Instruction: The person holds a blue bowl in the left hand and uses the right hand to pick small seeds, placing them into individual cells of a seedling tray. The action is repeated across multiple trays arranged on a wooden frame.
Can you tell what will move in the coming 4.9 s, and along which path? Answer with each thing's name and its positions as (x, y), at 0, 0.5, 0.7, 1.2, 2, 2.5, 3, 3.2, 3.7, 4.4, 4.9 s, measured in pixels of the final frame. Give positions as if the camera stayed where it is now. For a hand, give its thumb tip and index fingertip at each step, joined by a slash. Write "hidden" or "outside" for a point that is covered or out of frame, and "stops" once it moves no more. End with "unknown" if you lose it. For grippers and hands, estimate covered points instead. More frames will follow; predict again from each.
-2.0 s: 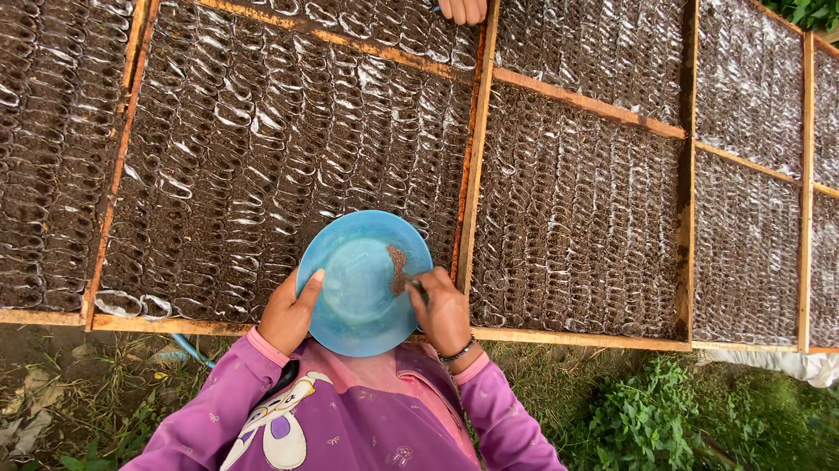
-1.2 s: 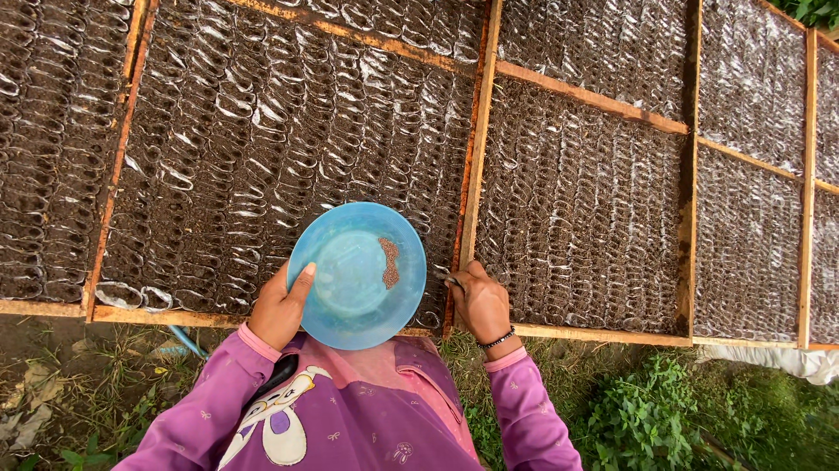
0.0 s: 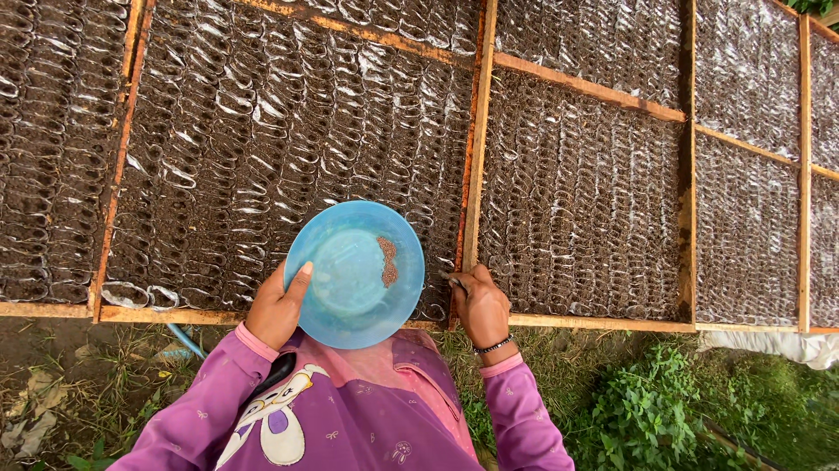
thin dark stick: (456, 283) (391, 287) (439, 289) (459, 291) (458, 303) (533, 278) (647, 240) (710, 220) (484, 315) stops
right hand: (453, 287)/(452, 283) (398, 297)/(401, 289) (429, 288)/(429, 289) (448, 295)/(459, 297) (444, 304)/(445, 303) (806, 152)/outside outside/(818, 112) (702, 196)/(649, 198) (468, 305)/(470, 311) (461, 301)/(464, 308) (469, 301)/(464, 310)

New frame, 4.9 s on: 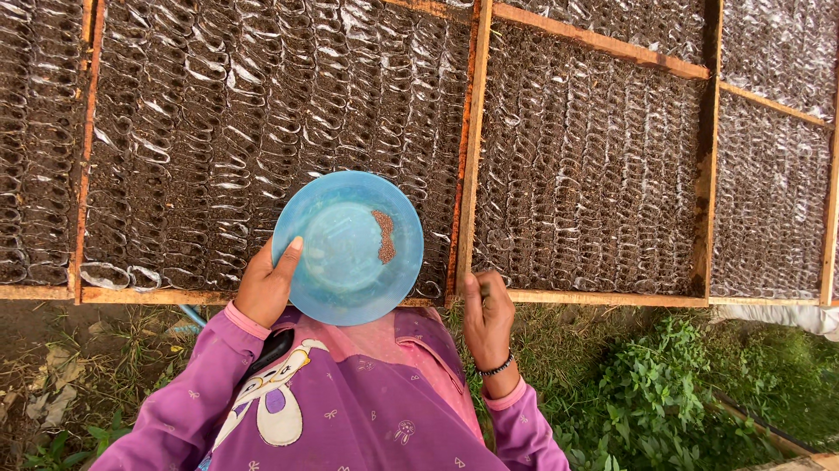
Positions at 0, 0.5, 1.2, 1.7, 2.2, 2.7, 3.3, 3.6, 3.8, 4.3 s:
blue plastic bowl: (347, 247) (363, 252) (349, 242) (348, 242) (374, 246) (373, 257) (358, 260) (347, 262) (341, 268) (334, 282)
thin dark stick: (480, 296) (392, 265) (451, 290) (463, 286) (511, 274) (520, 260) (497, 260) (529, 245) (480, 265) (450, 266)
left hand: (297, 234)/(309, 248) (315, 236)/(324, 251) (301, 230)/(311, 244) (296, 230)/(309, 242) (319, 254)/(334, 251) (330, 286)/(324, 271) (313, 295)/(308, 281) (301, 300)/(297, 287) (294, 305)/(295, 292) (290, 321)/(289, 307)
right hand: (466, 276)/(460, 286) (399, 276)/(402, 270) (440, 291)/(443, 292) (452, 283)/(453, 286) (496, 278)/(498, 274) (502, 263)/(499, 263) (487, 263)/(483, 263) (535, 233)/(512, 245) (470, 267)/(469, 269) (436, 275)/(439, 274)

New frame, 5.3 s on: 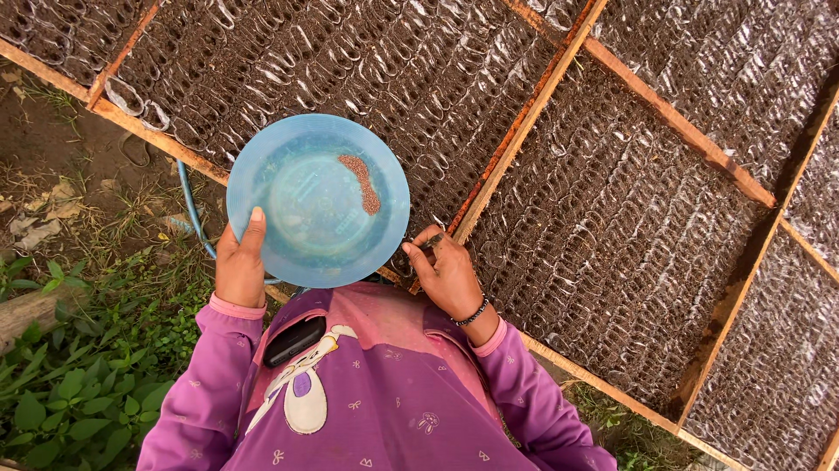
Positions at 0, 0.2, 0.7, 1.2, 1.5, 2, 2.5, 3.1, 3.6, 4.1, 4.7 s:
blue plastic bowl: (319, 200) (317, 201) (319, 199) (335, 200) (343, 188) (331, 184) (361, 198) (393, 211) (384, 209) (386, 208) (390, 213)
thin dark stick: (427, 243) (430, 246) (434, 262) (476, 249) (473, 252) (462, 256) (494, 239) (419, 230) (416, 226) (466, 240) (497, 252)
left hand: (256, 209)/(268, 206) (256, 208)/(268, 204) (257, 206)/(269, 201) (276, 201)/(287, 194) (285, 183)/(297, 181) (274, 174)/(288, 168) (306, 181)/(317, 179) (349, 181)/(357, 190) (338, 181)/(349, 186) (340, 181)/(350, 186) (346, 185)/(356, 191)
right hand: (410, 244)/(415, 251) (412, 247)/(418, 255) (420, 263)/(420, 264) (464, 245)/(464, 248) (473, 242)/(473, 251) (465, 241)/(466, 259) (498, 229)/(496, 241) (422, 243)/(443, 220) (425, 239)/(436, 218) (451, 239)/(452, 238) (479, 248)/(477, 243)

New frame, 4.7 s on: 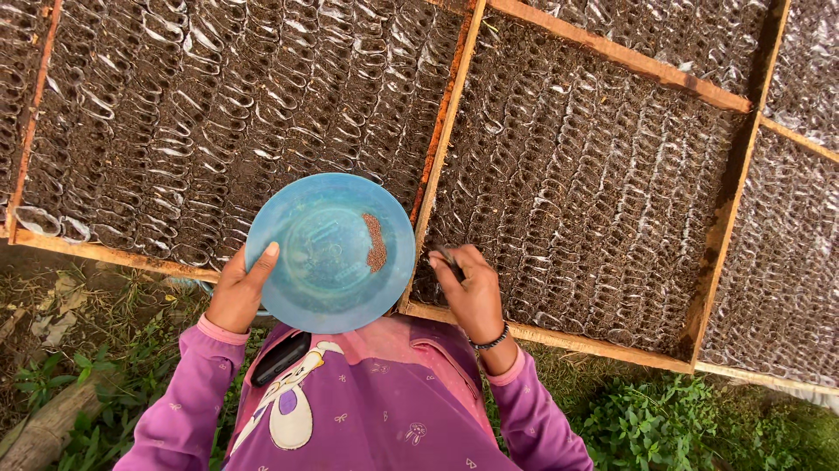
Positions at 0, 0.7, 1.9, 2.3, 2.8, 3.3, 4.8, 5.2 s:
blue plastic bowl: (330, 253) (332, 250) (344, 255) (339, 243) (348, 245) (348, 241) (345, 222) (361, 214)
thin dark stick: (450, 259) (433, 249) (382, 256) (452, 231) (382, 248) (446, 225) (469, 191) (455, 195)
left hand: (275, 241)/(288, 242) (274, 239)/(290, 244) (290, 240)/(303, 252) (283, 233)/(299, 239) (297, 231)/(311, 239) (296, 230)/(312, 234) (289, 214)/(305, 214) (306, 206)/(321, 203)
right hand: (430, 261)/(428, 255) (415, 253)/(418, 253) (388, 263)/(394, 260) (440, 234)/(441, 233) (395, 257)/(396, 250) (436, 228)/(429, 225) (449, 190)/(455, 199) (436, 190)/(435, 192)

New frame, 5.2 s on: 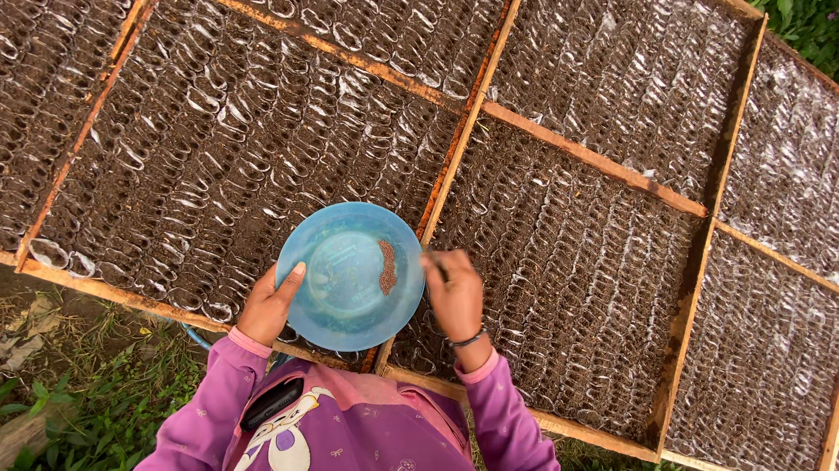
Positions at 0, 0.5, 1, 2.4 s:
blue plastic bowl: (350, 276) (352, 270) (359, 263) (363, 244)
thin dark stick: (438, 268) (415, 267) (416, 266) (441, 236)
left hand: (301, 265)/(315, 263) (304, 259)/(319, 257) (309, 252)/(325, 252) (270, 225)/(260, 188)
right hand: (421, 262)/(421, 263) (408, 265)/(410, 264) (408, 263)/(415, 249) (421, 230)/(424, 221)

